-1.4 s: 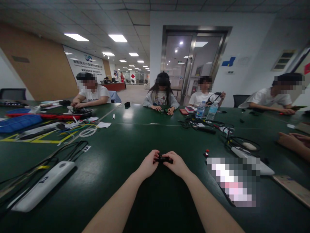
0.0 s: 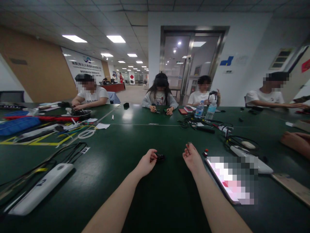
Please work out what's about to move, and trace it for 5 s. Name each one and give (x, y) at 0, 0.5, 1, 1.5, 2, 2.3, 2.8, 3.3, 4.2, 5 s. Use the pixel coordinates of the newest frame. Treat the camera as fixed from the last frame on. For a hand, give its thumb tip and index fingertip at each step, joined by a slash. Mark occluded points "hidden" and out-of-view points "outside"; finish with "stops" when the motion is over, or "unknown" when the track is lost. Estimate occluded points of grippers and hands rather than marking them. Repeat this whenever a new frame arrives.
small black plastic case: (160, 158) (161, 158) (161, 158) (158, 159) (106, 156) (106, 157) (106, 156) (106, 156) (108, 156) (99, 156)
tiny gray metallic piece: (189, 144) (173, 148) hidden hidden hidden hidden hidden hidden hidden hidden
left hand: (155, 161)/(158, 152) (155, 156)/(158, 153) (160, 157)/(161, 155) (154, 155)/(156, 156) (101, 155)/(102, 156) (103, 155)/(105, 155) (103, 156)/(105, 157) (103, 155)/(105, 156) (106, 157)/(105, 158) (99, 157)/(96, 158)
right hand: (190, 144)/(189, 144) (173, 150)/(173, 146) (162, 159)/(160, 156) (168, 156)/(166, 152) stops

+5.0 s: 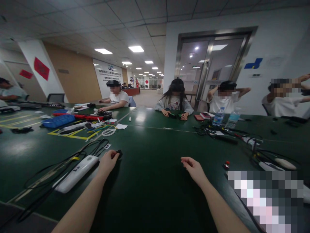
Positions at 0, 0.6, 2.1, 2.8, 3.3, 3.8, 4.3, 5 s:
small black plastic case: (119, 153) (148, 154) (171, 164) (172, 164) stops
tiny gray metallic piece: hidden hidden hidden (189, 154) (208, 154) (206, 153) (185, 155) hidden
left hand: (119, 154)/(116, 155) (143, 159)/(145, 151) (167, 168)/(170, 157) (167, 169)/(170, 157) (164, 162)/(169, 158) (165, 162)/(169, 158) (167, 160)/(170, 160) (174, 164)/(175, 162)
right hand: (185, 163)/(181, 159) (185, 163)/(181, 159) (175, 170)/(171, 166) (191, 156)/(190, 152) (207, 154)/(209, 154) (205, 154)/(207, 153) (186, 158)/(185, 154) (176, 167)/(174, 159)

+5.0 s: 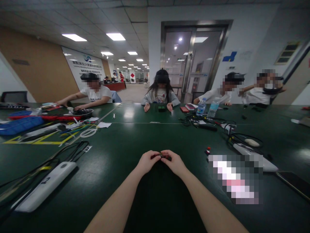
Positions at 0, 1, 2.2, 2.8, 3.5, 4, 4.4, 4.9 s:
small black plastic case: (160, 157) (153, 154) (106, 154) stops
left hand: (160, 157)/(162, 155) (151, 155)/(152, 154) (103, 155)/(103, 154) (104, 156)/(104, 155) (104, 154)/(103, 155) (103, 153)/(103, 155) (99, 154)/(102, 154) (102, 154)/(103, 153)
right hand: (162, 160)/(160, 152) (171, 153)/(168, 149) stops

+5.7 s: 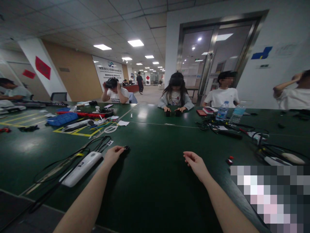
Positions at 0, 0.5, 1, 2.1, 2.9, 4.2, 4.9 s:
small black plastic case: (126, 149) (126, 149) (126, 149) (126, 150) (126, 149) (127, 150) (117, 150)
left hand: (124, 149)/(124, 150) (124, 149)/(124, 149) (125, 150)/(124, 151) (125, 149)/(124, 149) (124, 150)/(124, 150) (126, 150)/(125, 150) (115, 154)/(115, 147)

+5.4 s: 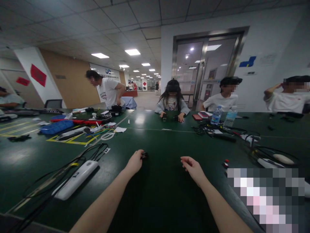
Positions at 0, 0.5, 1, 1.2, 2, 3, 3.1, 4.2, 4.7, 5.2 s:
small black plastic case: (144, 156) (171, 166) (172, 166) (171, 167) (172, 166) (172, 165) (173, 165) (160, 162) (119, 160) (121, 161)
left hand: (140, 160)/(144, 152) (166, 171)/(171, 161) (166, 173)/(171, 161) (165, 172)/(171, 161) (163, 171)/(170, 162) (171, 166)/(171, 160) (172, 168)/(172, 160) (159, 163)/(160, 163) (117, 160)/(117, 159) (119, 162)/(118, 161)
right hand: (184, 162)/(181, 159) (184, 163)/(180, 158) (178, 170)/(174, 162) (175, 173)/(172, 165) (179, 162)/(178, 158) (176, 168)/(175, 163) (175, 168)/(173, 163) (181, 164)/(178, 160) stops

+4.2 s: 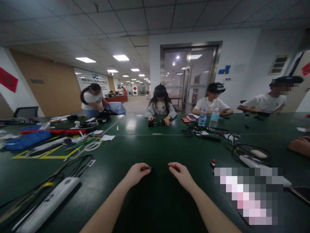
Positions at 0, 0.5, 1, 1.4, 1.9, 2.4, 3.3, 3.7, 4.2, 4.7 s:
small black plastic case: (150, 170) (106, 173) stops
left hand: (149, 171)/(151, 170) (103, 173)/(103, 172) (105, 175)/(104, 174) (105, 175)/(104, 175) (103, 176)/(104, 175) (102, 175)/(102, 175) (102, 176)/(103, 174) (102, 177)/(103, 175) (102, 175)/(104, 172) (101, 176)/(106, 172)

